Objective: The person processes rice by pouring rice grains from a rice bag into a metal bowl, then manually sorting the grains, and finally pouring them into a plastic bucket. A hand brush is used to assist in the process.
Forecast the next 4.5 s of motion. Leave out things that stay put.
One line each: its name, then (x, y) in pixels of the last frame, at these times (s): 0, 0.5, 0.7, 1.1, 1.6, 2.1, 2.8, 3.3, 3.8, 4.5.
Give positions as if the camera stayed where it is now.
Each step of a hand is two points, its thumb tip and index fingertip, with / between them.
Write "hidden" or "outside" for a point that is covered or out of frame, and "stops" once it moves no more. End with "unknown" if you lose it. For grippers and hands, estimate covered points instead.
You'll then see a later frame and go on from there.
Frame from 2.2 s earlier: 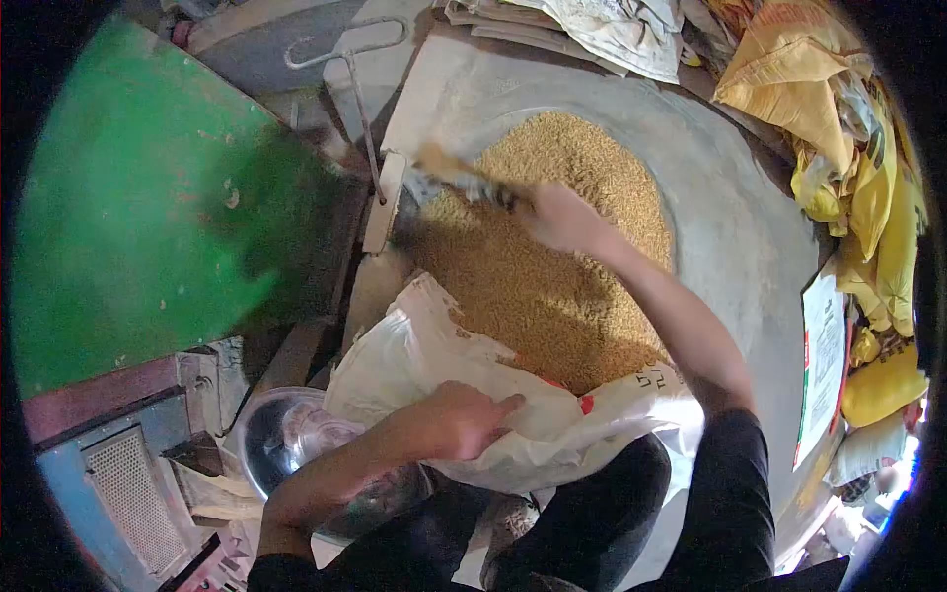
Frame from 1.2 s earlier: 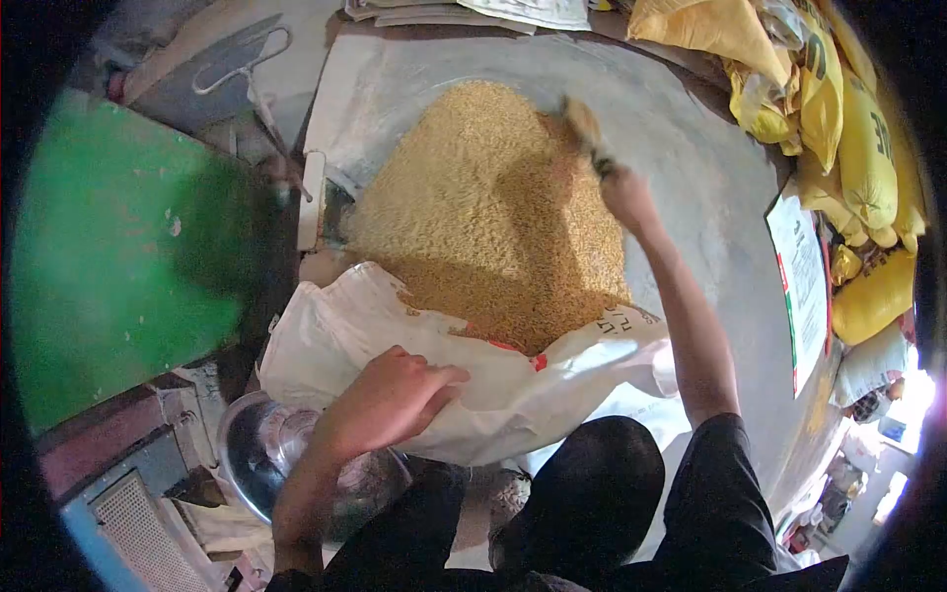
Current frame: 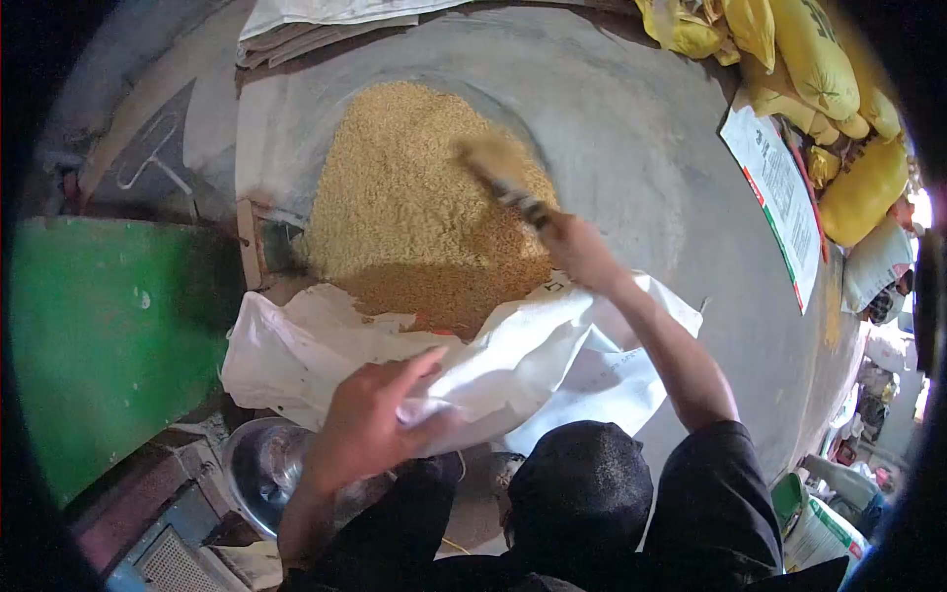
straw hand brush: (503, 178) (677, 225) (591, 241) (698, 255) (723, 286) (662, 312) (617, 331) (598, 419) (666, 374) (584, 321)
white woven rice sack with red logo: (451, 370) (484, 358) (500, 358) (492, 369) (514, 369) (565, 351) (528, 395) (478, 415) (467, 410) (441, 429)
left hand: (447, 398)/(435, 349) (428, 440)/(456, 421) (400, 439)/(427, 424) (379, 455)/(402, 443) (671, 345)/(667, 324) (650, 461)/(658, 437) outside outside outside (258, 566)/(247, 563)
right hand: (548, 230)/(546, 224) (678, 259)/(676, 261) (592, 287)/(587, 275) (708, 277)/(703, 274) (740, 307)/(741, 312) (676, 331)/(667, 339) (626, 360)/(616, 367) (599, 425)/(589, 424) (659, 389)/(659, 393) (609, 381)/(609, 366)

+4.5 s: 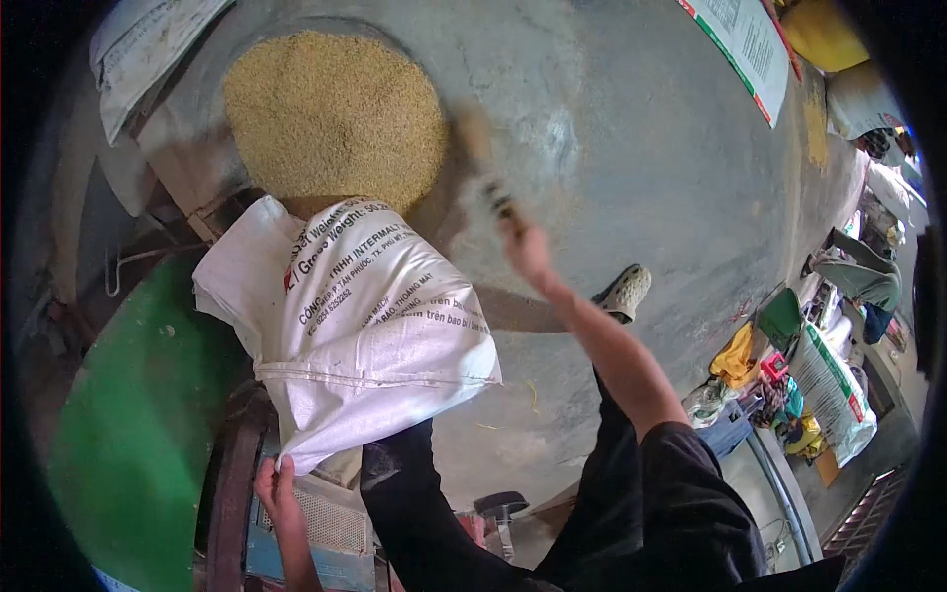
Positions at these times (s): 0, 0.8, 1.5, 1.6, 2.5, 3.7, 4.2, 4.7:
straw hand brush: (485, 166) (578, 84) (352, 93) outside outside stops
white woven rice sack with red logo: (355, 323) (352, 320) (270, 319) (263, 312) (214, 344) (310, 412) (285, 486) outside
left hand: (276, 461)/(276, 463) (289, 455)/(291, 473) (294, 457)/(289, 447) (305, 453)/(295, 442) (352, 441)/(336, 430) (254, 405)/(267, 368) (238, 363)/(236, 351) (197, 435)/(207, 415)
right hand: (507, 227)/(508, 210) (566, 117)/(573, 113) (374, 100)/(383, 101) (415, 14)/(426, 18) (419, 366)/(305, 270) (543, 483)/(547, 458) outside unknown

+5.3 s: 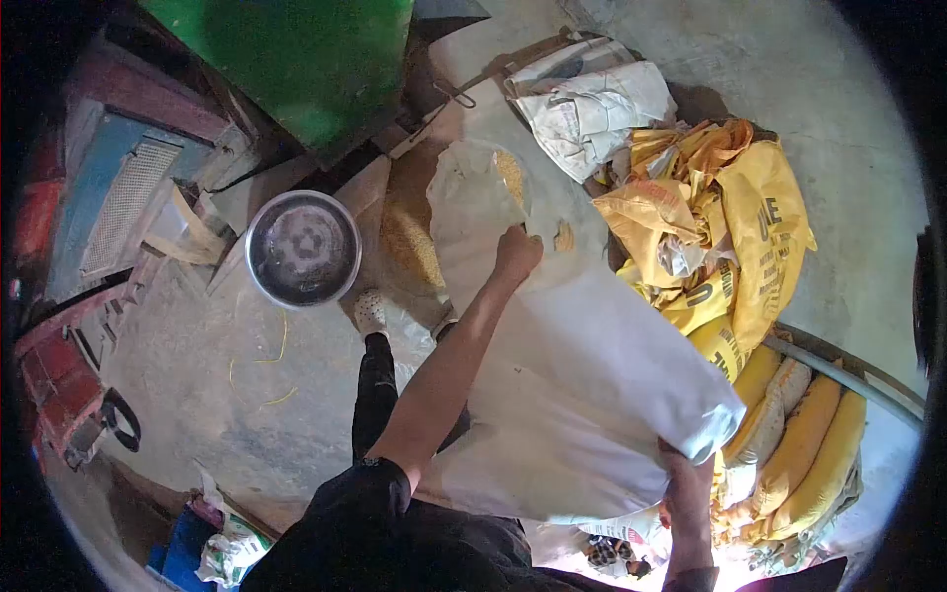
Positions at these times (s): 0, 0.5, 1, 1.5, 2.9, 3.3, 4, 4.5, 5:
white woven rice sack with red logo: (577, 363) (593, 360) (648, 367) (681, 344) (670, 233) (619, 261) (658, 340) (692, 382) (667, 351)
left hand: (536, 239)/(531, 235) (537, 227)/(536, 221) (564, 233)/(553, 226) (578, 227)/(566, 225) (709, 442)/(716, 407) (646, 467)/(663, 427) (663, 506)/(692, 473) (760, 497)/(781, 470) (491, 436)/(486, 427)
right hand: (661, 450)/(682, 411) (690, 443)/(703, 407) (750, 436)/(757, 405) (775, 431)/(780, 412) (839, 241)/(818, 244) (791, 217)/(774, 201) (801, 335)/(774, 327) (714, 486)/(742, 427) (762, 406)/(758, 391)

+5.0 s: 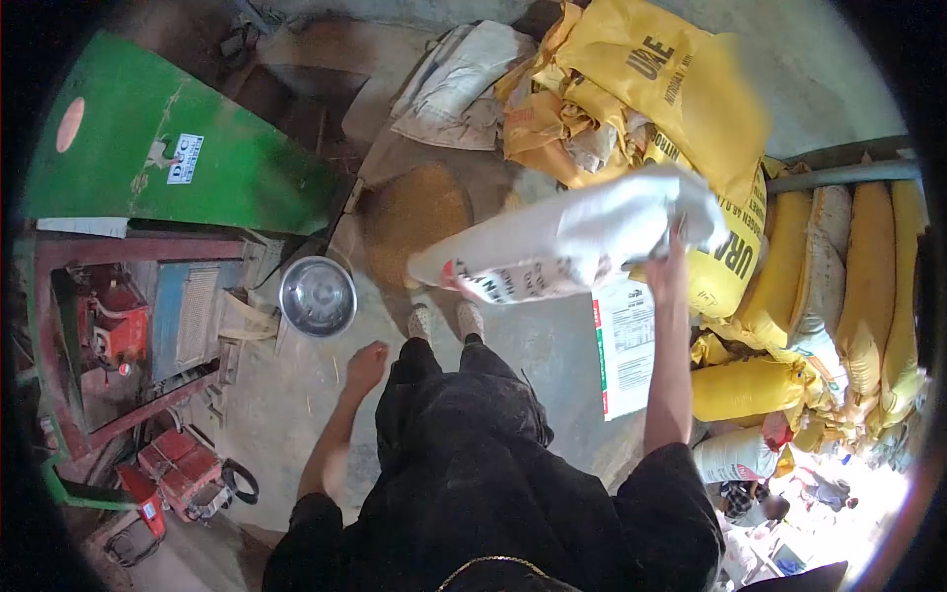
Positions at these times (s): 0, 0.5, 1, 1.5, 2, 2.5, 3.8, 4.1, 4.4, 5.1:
straw hand brush: (514, 218) (514, 218) (514, 218) (515, 208) (344, 334) (361, 277) (348, 305) (374, 274) (387, 246) (396, 275)
white woven rice sack with red logo: (577, 237) (731, 142) (672, 192) stops
round metal bowl: (317, 296) (317, 296) (317, 296) (310, 304) (325, 384) (339, 412) stops
long yellow string: (336, 371) (336, 371) (336, 371) (336, 371) (336, 371) (336, 371) (336, 371) (352, 399) (369, 352) (369, 352)
short yellow string: (347, 414) (347, 414) (347, 414) (347, 414) hidden hidden (365, 372) (348, 405) hidden hidden
left hand: (384, 352)/(384, 348) (331, 421)/(324, 418) (363, 297)/(348, 299) (331, 316)/(325, 319) (340, 375)/(335, 384) (350, 401)/(346, 410) (366, 388)/(363, 388) (353, 394)/(345, 402) (352, 384)/(342, 391) (376, 361)/(364, 360)
right hand: (677, 226)/(669, 213) (852, 151)/(866, 155) (530, 253)/(544, 247) (514, 229)/(527, 227) (359, 334)/(365, 334) (376, 270)/(377, 270) (363, 299)/(363, 292) (390, 268)/(391, 267) (402, 241)/(401, 238) (404, 267)/(405, 265)

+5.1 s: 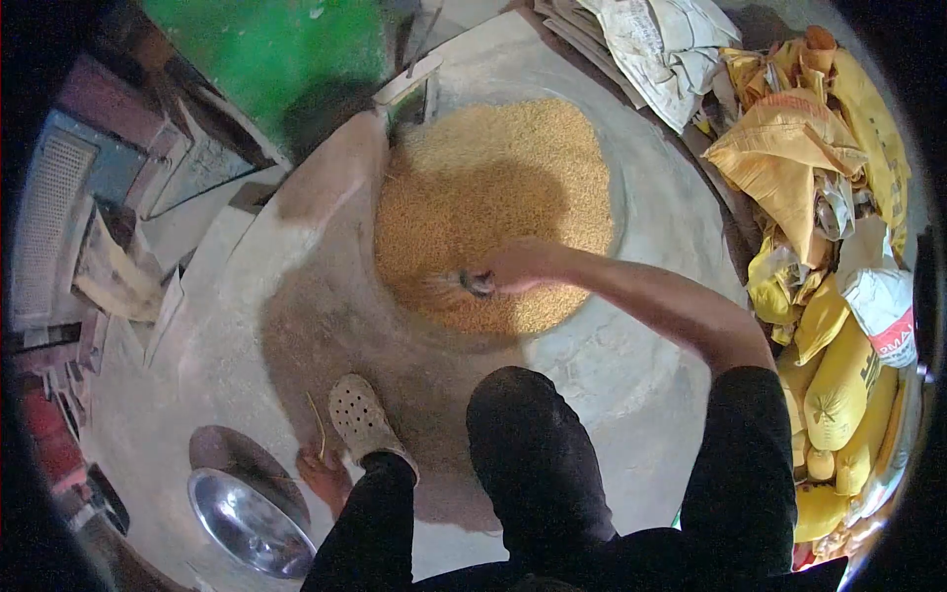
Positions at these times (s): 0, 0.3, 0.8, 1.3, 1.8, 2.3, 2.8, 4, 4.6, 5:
straw hand brush: (456, 286) (541, 187) (554, 148) (559, 144) (625, 157) (568, 226) (564, 179) (492, 197) (482, 175) (496, 147)
round metal bowl: (252, 524) (252, 524) (252, 524) (252, 524) (252, 524) (238, 465) (231, 394) (250, 385) stops
long yellow string: (320, 426) (320, 426) (320, 426) (292, 303) (227, 503) stops
left hand: (331, 453)/(306, 444) (334, 455)/(314, 447) (308, 421)/(302, 419) (295, 321)/(278, 311) (261, 394)/(259, 389) (274, 440)/(246, 430) (286, 337)/(259, 321) (449, 255)/(447, 257) (383, 219)/(377, 229) (358, 231)/(359, 238)
right hand: (482, 272)/(477, 269) (575, 214)/(572, 208) (569, 191)/(562, 173) (568, 176)/(567, 158) (622, 195)/(626, 175) (539, 278)/(550, 257) (538, 227)/(558, 207) (502, 256)/(508, 237) (514, 210)/(508, 186) (511, 186)/(514, 173)

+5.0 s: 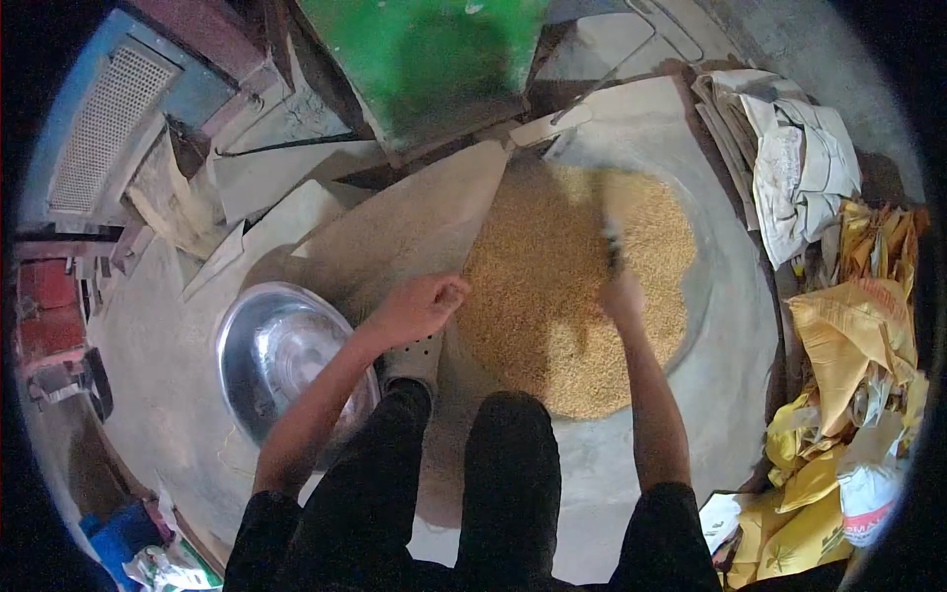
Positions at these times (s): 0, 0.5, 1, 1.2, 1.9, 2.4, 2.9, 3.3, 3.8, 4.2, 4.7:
straw hand brush: (611, 229) (614, 366) (677, 237) (600, 225) (690, 331) (561, 353) (582, 266) (544, 273) (529, 294) (556, 377) (593, 301)
left hand: (462, 296)/(457, 295) (415, 322)/(424, 294) (401, 299)/(404, 290) (391, 297)/(396, 285) (381, 305)/(387, 290) (374, 297)/(369, 273) (371, 288)/(355, 259) (385, 286)/(371, 259) (394, 291)/(393, 273) (367, 288)/(369, 272) (343, 296)/(344, 277)
right hand: (611, 276)/(618, 261) (596, 407)/(612, 388) (649, 279)/(657, 269) (614, 278)/(619, 267) (659, 368)/(669, 354) (607, 381)/(607, 355) (631, 291)/(631, 285) (596, 292)/(589, 281) (584, 307)/(575, 291) (619, 381)/(611, 367) (644, 346)/(642, 323)

